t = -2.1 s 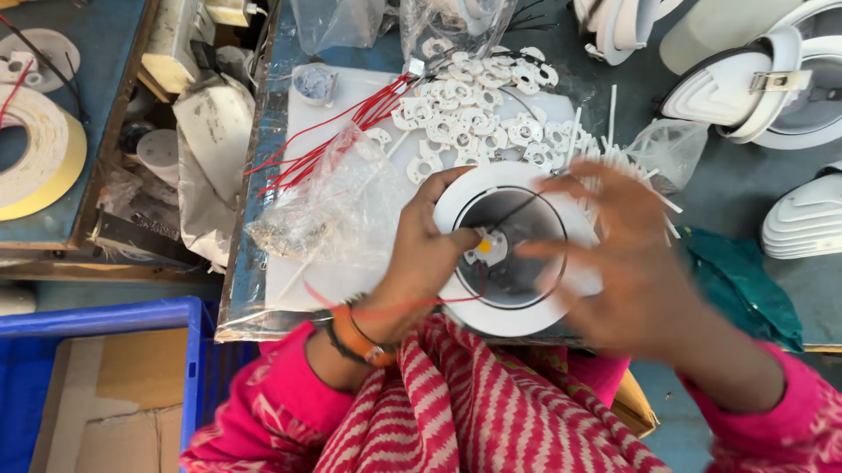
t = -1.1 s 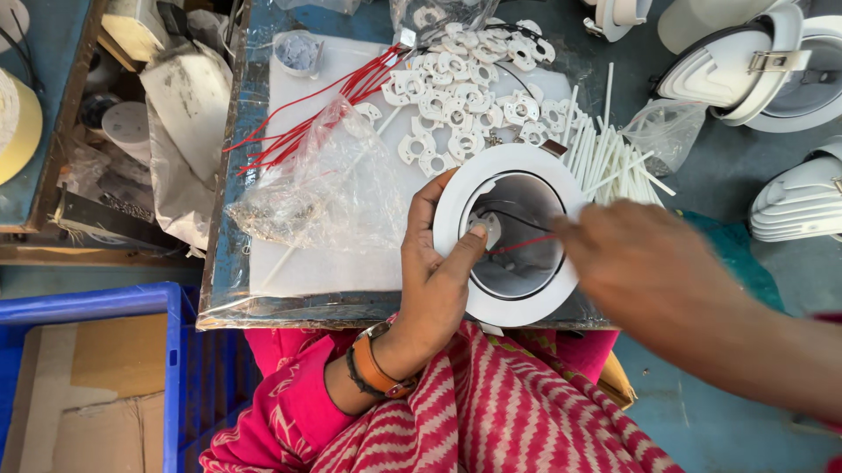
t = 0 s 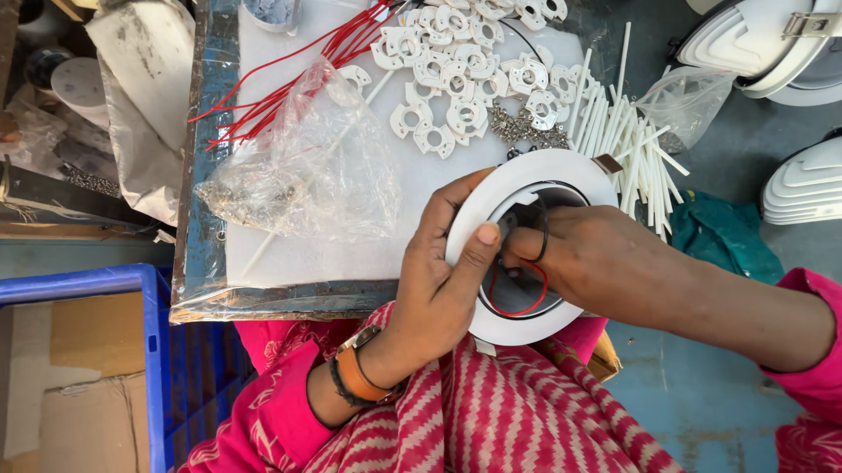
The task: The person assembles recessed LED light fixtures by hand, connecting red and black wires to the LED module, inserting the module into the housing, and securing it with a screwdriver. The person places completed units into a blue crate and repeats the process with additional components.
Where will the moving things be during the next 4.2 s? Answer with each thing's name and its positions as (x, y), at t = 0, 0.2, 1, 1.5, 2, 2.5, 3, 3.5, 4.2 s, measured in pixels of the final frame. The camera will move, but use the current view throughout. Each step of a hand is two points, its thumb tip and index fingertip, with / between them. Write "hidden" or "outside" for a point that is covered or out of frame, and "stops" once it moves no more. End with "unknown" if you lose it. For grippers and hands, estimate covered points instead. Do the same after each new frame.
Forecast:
white round light housing with LED module: (531, 246) (535, 244) (536, 243) (531, 240) (522, 247) (523, 246) (516, 242) (512, 243) (507, 242)
red LED wire: (529, 307) (532, 311) (534, 307) (520, 292) (493, 317) (487, 306) (483, 314) (471, 287) (459, 267)
black LED wire: (542, 230) (552, 229) (536, 218) (538, 227) (511, 248) (520, 243) (526, 240) (505, 243) (476, 248)
left hand: (489, 231)/(490, 180) (496, 229)/(497, 178) (502, 227)/(499, 174) (498, 219)/(491, 170) (481, 237)/(468, 188) (483, 228)/(468, 178) (487, 238)/(463, 172) (482, 238)/(458, 171) (469, 240)/(450, 169)
right hand: (528, 274)/(521, 259) (527, 271)/(526, 257) (519, 270)/(524, 255) (533, 286)/(532, 282) (528, 285)/(522, 282) (533, 276)/(525, 272) (530, 305)/(524, 301) (522, 331)/(510, 311) (563, 371)/(550, 351)

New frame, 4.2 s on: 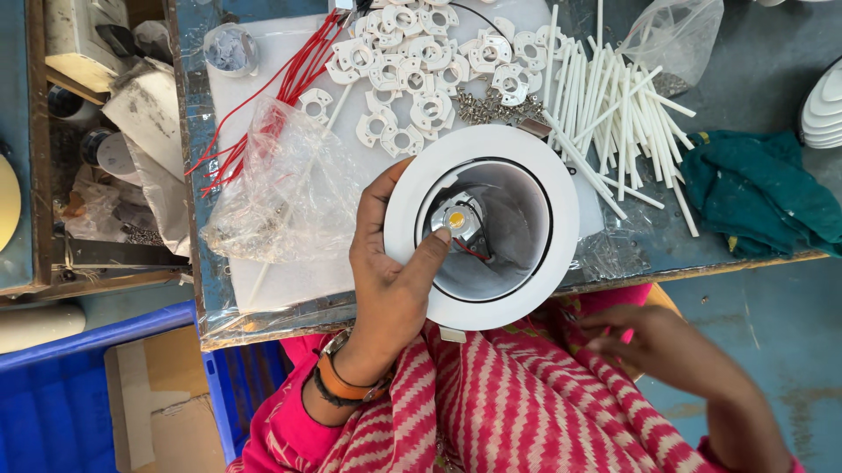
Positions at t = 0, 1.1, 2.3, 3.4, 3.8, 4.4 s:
white round light housing with LED module: (482, 227) (489, 225) (486, 211) (463, 212) (452, 225) (440, 226)
red LED wire: (475, 254) (482, 246) (471, 241) (460, 250) (551, 320) (564, 317)
black LED wire: (484, 233) (492, 228) (487, 224) (475, 228) (467, 231) (458, 233)
thin white sleeve tube: (588, 171) (588, 171) hidden hidden (580, 171) (569, 113)
left hand: (442, 232)/(411, 166) (452, 230)/(419, 159) (504, 304)/(509, 283) (521, 318)/(526, 292) (532, 303)/(542, 292) (527, 294)/(533, 284)
right hand: (596, 345)/(582, 325) (526, 279)/(523, 258) (541, 285)/(509, 262) (536, 325)/(525, 266) (597, 183)/(600, 174) (539, 121)/(547, 119)

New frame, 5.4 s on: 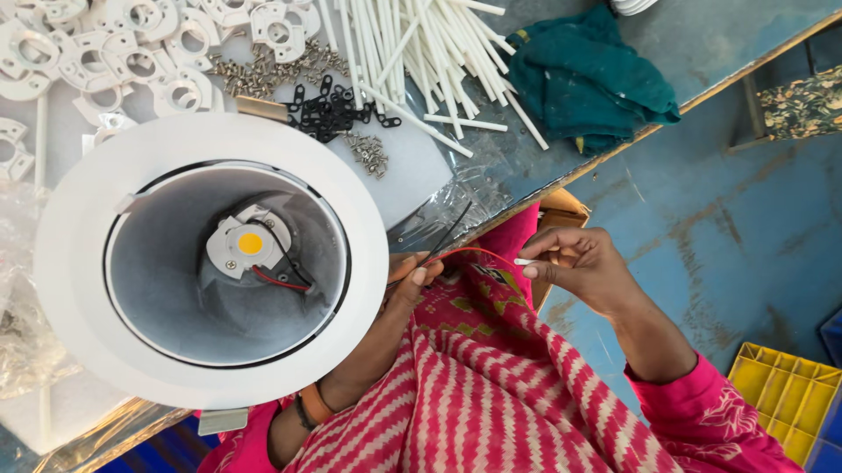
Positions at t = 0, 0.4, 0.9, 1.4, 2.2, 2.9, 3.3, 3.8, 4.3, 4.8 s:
white round light housing with LED module: (213, 260) (220, 258) (250, 249) (259, 245) (237, 252) (241, 250) (247, 248) (271, 241) (296, 223) (314, 210)
red LED wire: (474, 250) (473, 249) (474, 260) (480, 266) (479, 243) (474, 243) (474, 238) (475, 254) (477, 248) (485, 229)
black LED wire: (447, 234) (451, 232) (471, 256) (310, 236) (443, 224) (446, 224) (449, 223) (317, 235) (330, 223) (345, 214)
thin white sleeve tube: (531, 263) (528, 268) (522, 236) (521, 239) (532, 249) (528, 249) (532, 245) (514, 233) (515, 213) (515, 201)
left hand: (416, 280)/(418, 256) (419, 281)/(421, 260) (431, 285)/(434, 267) (434, 277)/(441, 256) (425, 276)/(430, 252) (428, 272)/(437, 256) (432, 272)/(438, 255) (440, 278)/(449, 264) (453, 307)/(466, 285) (465, 289)/(456, 251)
right hand: (531, 271)/(527, 255) (527, 276)/(523, 262) (526, 241)/(524, 229) (521, 243)/(515, 235) (537, 255)/(540, 240) (531, 256)/(533, 242) (527, 251)/(528, 233) (519, 238)/(519, 222) (517, 219)/(516, 203) (518, 204)/(517, 193)

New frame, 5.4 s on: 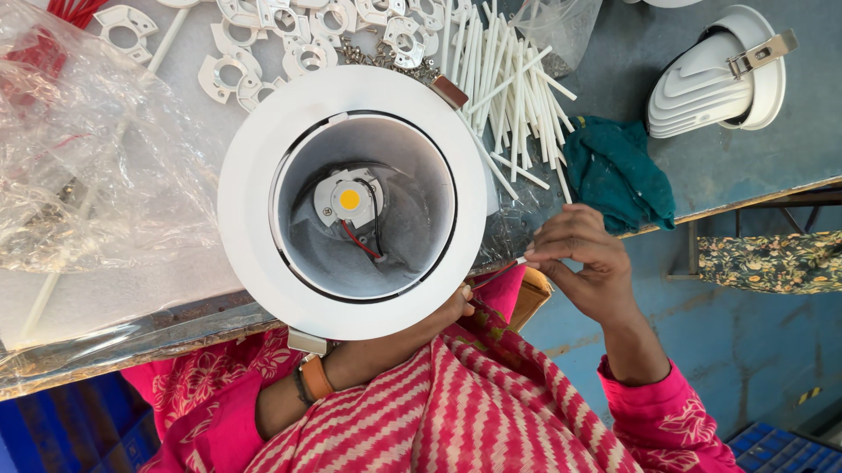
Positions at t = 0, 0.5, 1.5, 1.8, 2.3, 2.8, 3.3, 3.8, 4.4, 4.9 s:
white round light housing with LED module: (353, 202) (366, 198) (311, 175) (290, 154) (292, 159) (299, 160) (302, 163) (335, 180) (376, 194) (384, 199)
red LED wire: (493, 273) (477, 279) (495, 295) (505, 285) (499, 281) (497, 274) (493, 269) hidden hidden hidden
thin white sleeve tube: (525, 260) (498, 282) (429, 286) (426, 260) (427, 254) (427, 247) hidden hidden hidden hidden
left hand: (457, 324)/(473, 296) (461, 314)/(478, 284) (287, 279)/(311, 242) (300, 261)/(308, 230) (311, 254)/(315, 227) (318, 254)/(324, 225) (325, 257)/(328, 227) (347, 275)/(355, 239) (388, 282)/(384, 251) (390, 290)/(388, 259)
right hand: (529, 264)/(531, 257) (496, 286)/(499, 269) (372, 268)/(385, 261) (375, 246)/(385, 238) (371, 230)/(383, 227) (372, 229)/(389, 217) (367, 227)/(388, 226) (398, 245)/(405, 237) (435, 257)/(434, 247) (425, 258)/(430, 261)

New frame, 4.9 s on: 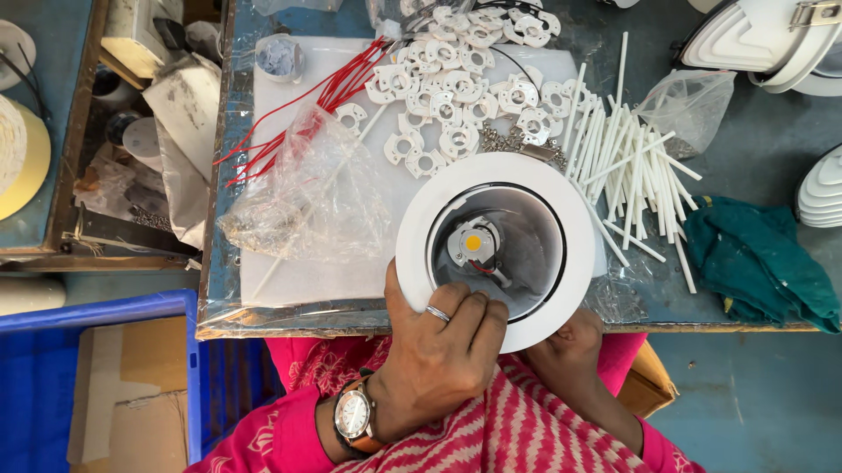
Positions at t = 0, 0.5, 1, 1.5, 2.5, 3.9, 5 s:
left hand: (488, 332)/(491, 303) (507, 283)/(494, 276) (501, 270)/(498, 263) (512, 262)/(505, 255) (520, 258)/(525, 246) (460, 288)/(449, 275) (459, 288)/(448, 277)
right hand: (523, 316)/(528, 320) (516, 306)/(527, 306) (550, 346)/(528, 339) (564, 366)/(559, 373) (559, 369)/(544, 341) (540, 260)/(513, 252) (549, 251)/(506, 222)

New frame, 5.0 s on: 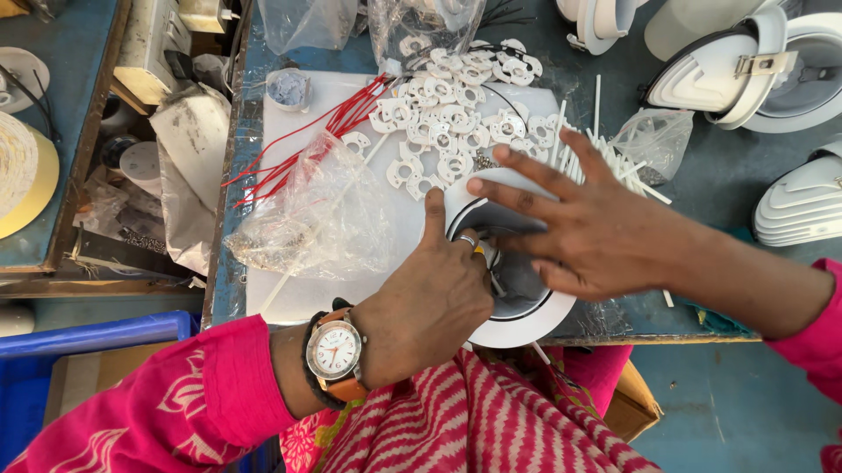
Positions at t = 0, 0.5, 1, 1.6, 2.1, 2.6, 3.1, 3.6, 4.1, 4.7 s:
thin white sleeve tube: (541, 353) (541, 353) (541, 353) (541, 353) (541, 353) (541, 353) (503, 363) (491, 368) (491, 368) hidden
small black cable clamp: hidden hidden hidden hidden hidden hidden hidden (558, 231) (552, 232) (519, 194)
left hand: (459, 302)/(448, 293) (458, 304)/(448, 293) (458, 312)/(450, 292) (462, 319)/(451, 308) (446, 313)/(430, 314) (428, 318)/(433, 311) (439, 290)/(447, 287) (377, 228)/(419, 183) (453, 172)/(441, 178) (504, 195)/(500, 204)
right hand: (541, 267)/(500, 241) (529, 265)/(490, 235) (524, 290)/(501, 248) (531, 300)/(505, 279) (584, 268)/(542, 249) (611, 296)/(582, 269) (587, 293)/(570, 271) (612, 211)/(613, 198) (552, 249)/(551, 237) (521, 207)/(526, 195)

